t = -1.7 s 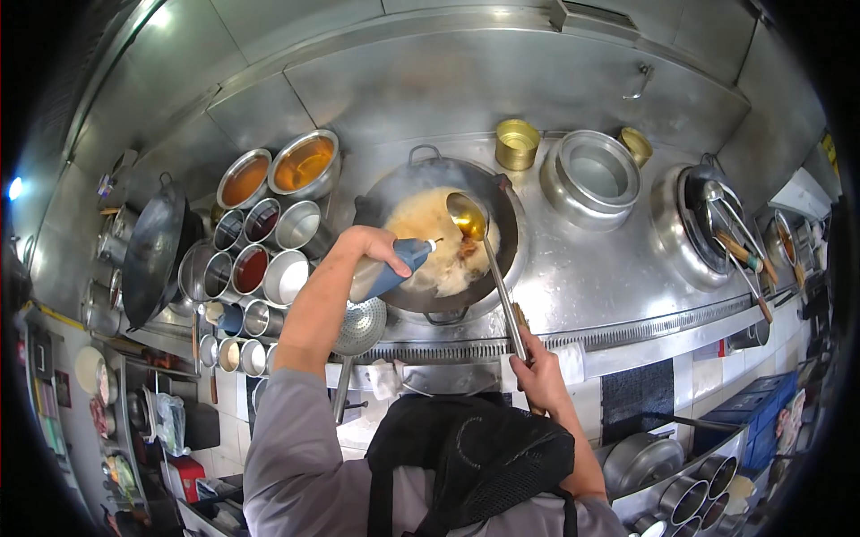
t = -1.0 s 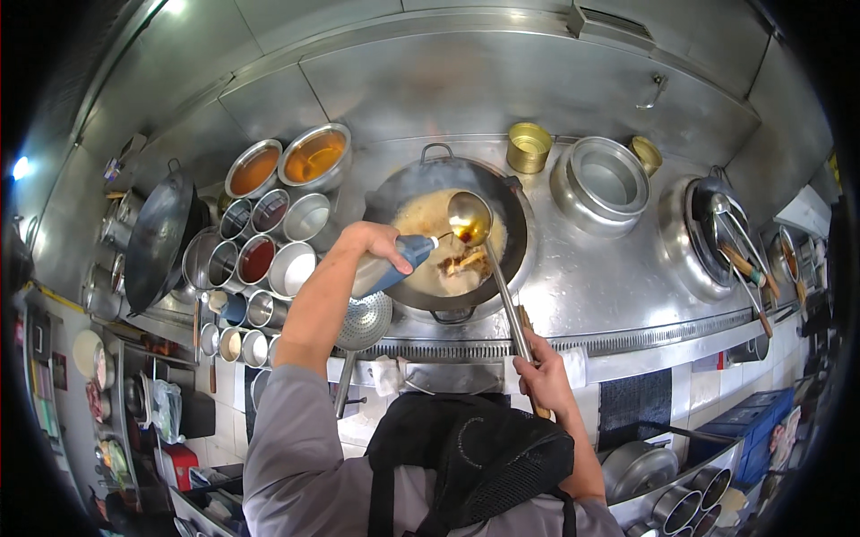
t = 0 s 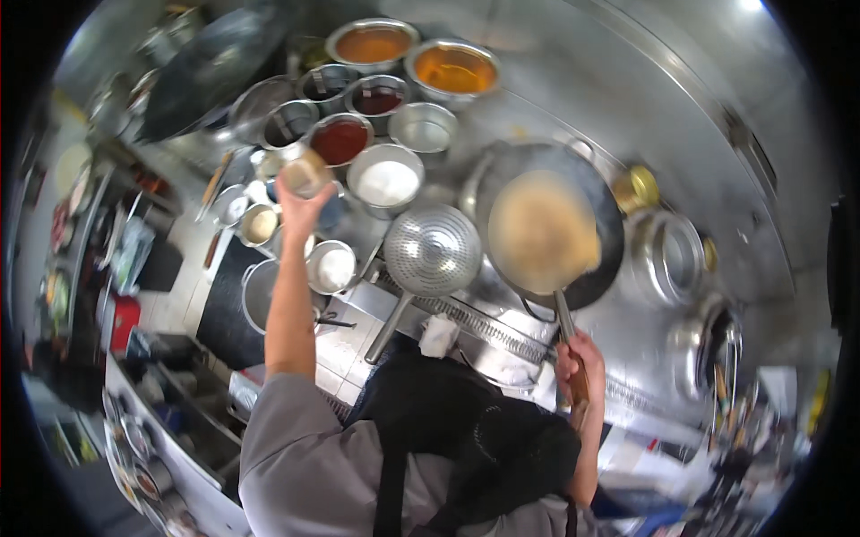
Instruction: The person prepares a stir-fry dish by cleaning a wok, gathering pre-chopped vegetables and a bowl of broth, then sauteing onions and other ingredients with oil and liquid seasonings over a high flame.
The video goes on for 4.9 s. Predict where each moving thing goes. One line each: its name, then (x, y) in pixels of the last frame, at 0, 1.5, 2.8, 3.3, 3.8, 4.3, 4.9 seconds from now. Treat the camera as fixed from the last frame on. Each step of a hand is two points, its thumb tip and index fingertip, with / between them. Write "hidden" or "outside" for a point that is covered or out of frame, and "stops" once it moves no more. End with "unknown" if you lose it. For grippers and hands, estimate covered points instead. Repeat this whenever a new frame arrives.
long steel ladle with wooden handle: (562, 306) (601, 328) (345, 108) (340, 104) (340, 110) (341, 98) (565, 234)
dark sauce bottle with blue label and white cap: hidden (279, 169) (234, 259) (237, 268) (242, 270) (242, 270) (274, 245)
left hand: (332, 185)/(292, 165) (300, 174)/(258, 170) (248, 266)/(221, 247) (251, 275)/(222, 257) (259, 277)/(226, 260) (258, 279)/(223, 259) (279, 263)/(252, 215)
right hand: (575, 339)/(566, 328) (578, 400)/(599, 376) (349, 134)/(360, 119) (343, 125)/(350, 120) (341, 130)/(351, 123) (357, 116)/(355, 117) (561, 321)/(570, 293)

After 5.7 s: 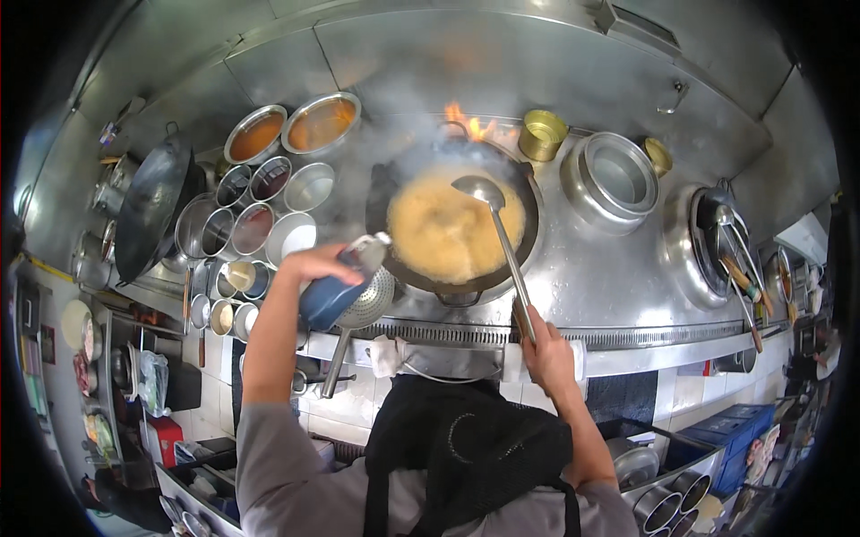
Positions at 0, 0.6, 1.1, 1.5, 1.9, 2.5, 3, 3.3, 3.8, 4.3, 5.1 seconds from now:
long steel ladle with wooden handle: (511, 262) (521, 262) (511, 259) (483, 271) (457, 261) (525, 313) (494, 263) (498, 238) (505, 282) (525, 246) (307, 303)
dark sauce bottle with blue label and white cap: (340, 282) (372, 264) (392, 250) (239, 267) (193, 271) (220, 277) stops
left hand: (359, 284)/(365, 262) (390, 259)/(392, 252) (406, 249)/(411, 220) (253, 274)/(228, 241) (205, 261)/(180, 268) (223, 279)/(197, 284) (306, 339)/(278, 330) (360, 370)/(337, 358) (424, 358)/(411, 340) (487, 328)/(477, 292) (322, 278)/(326, 278)
right hand: (532, 342)/(535, 306) (536, 339)/(544, 306) (519, 329)/(524, 301) (503, 316)/(501, 299) (476, 305)/(489, 293) (575, 404)/(570, 363) (540, 325)/(533, 295) (534, 292)/(529, 266) (528, 314)/(524, 300) (566, 317)/(564, 283) (392, 292)/(359, 258)

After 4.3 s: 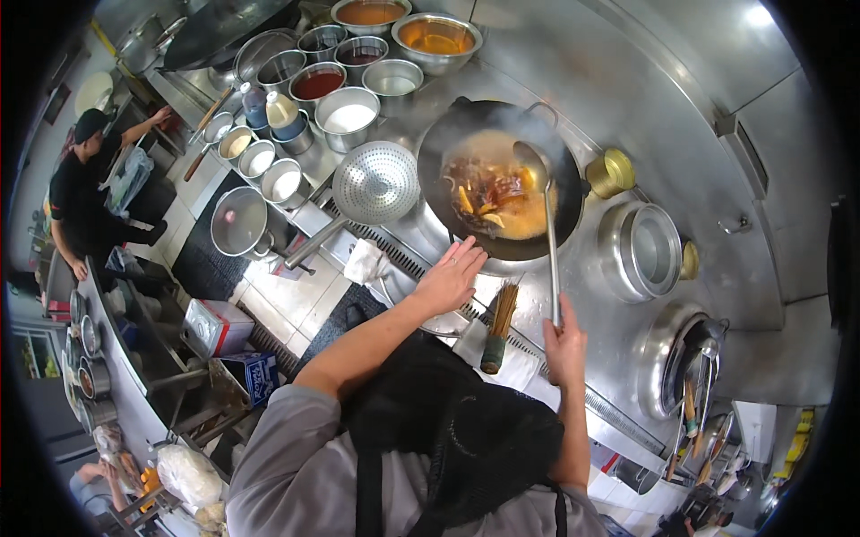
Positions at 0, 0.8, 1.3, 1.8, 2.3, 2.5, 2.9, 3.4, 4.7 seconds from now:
long steel ladle with wooden handle: (552, 242) (358, 143) (157, 298) (143, 237) (146, 223) (144, 218) (144, 215) (146, 215) (147, 206)
small metal seasoning spoon: hidden hidden (199, 139) (215, 125) (212, 131) (210, 134) (227, 141) (230, 147) (249, 159)
left hand: (473, 292)/(485, 254) (396, 125)/(397, 130) (129, 313)/(143, 324) (126, 243)/(133, 253) (130, 225)/(137, 236) (126, 222)/(133, 232) (124, 219)/(131, 229) (126, 218)/(134, 228) (122, 213)/(130, 224)
right hand: (549, 325)/(565, 295) (498, 153)/(465, 118) (235, 155)/(243, 147) (236, 117)/(240, 118) (214, 132)/(215, 127) (242, 133)/(246, 133) (255, 144)/(259, 145) (260, 145)/(262, 147) (279, 161)/(283, 167)

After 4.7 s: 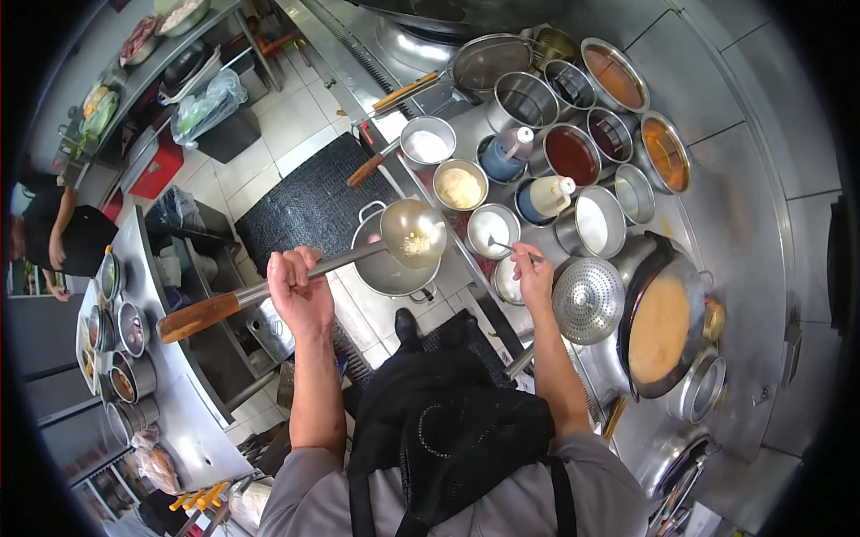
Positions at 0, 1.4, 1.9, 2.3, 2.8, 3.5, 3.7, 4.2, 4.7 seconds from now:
long steel ladle with wooden handle: (333, 263) (357, 276) (352, 267) (355, 269) (360, 275) (381, 283) (387, 284) (399, 288) (399, 297)
small metal seasoning spoon: (508, 247) (537, 261) (519, 254) (506, 248) (557, 280) (553, 293) (535, 284) (563, 301) (542, 282)
left hand: (270, 257)/(291, 282) (293, 268)/(307, 295) (295, 261)/(307, 289) (289, 259)/(302, 289) (292, 265)/(305, 294) (318, 271)/(323, 299) (322, 270)/(332, 303) (331, 278)/(339, 308) (329, 293)/(337, 318)
right hand: (520, 247)/(513, 247) (542, 251)/(534, 249) (541, 258)/(529, 254) (511, 252)/(507, 246) (571, 280)/(563, 277) (561, 296)/(553, 292) (537, 283)/(531, 280) (573, 304)/(565, 298) (547, 282)/(542, 279)

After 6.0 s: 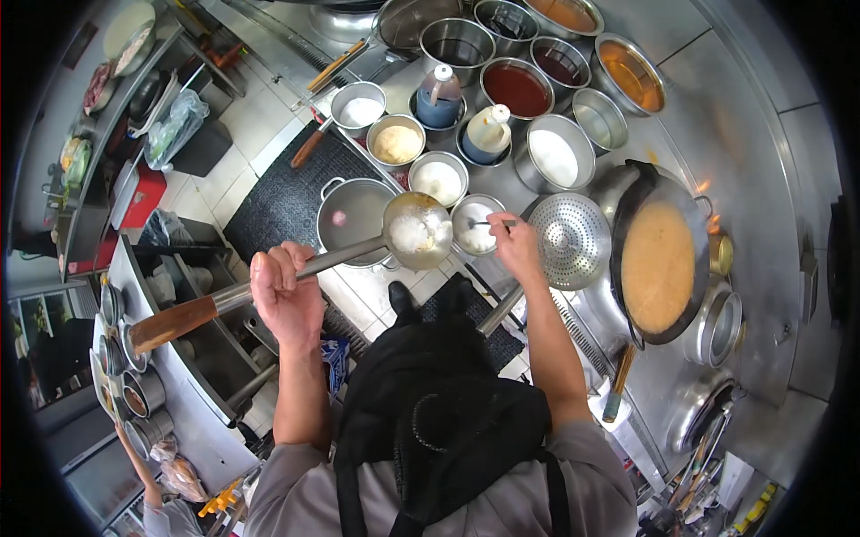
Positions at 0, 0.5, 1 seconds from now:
small metal seasoning spoon: (490, 223) (535, 238) (514, 228)
right hand: (493, 219)/(490, 221) (553, 238)/(544, 234) (528, 225)/(521, 225)

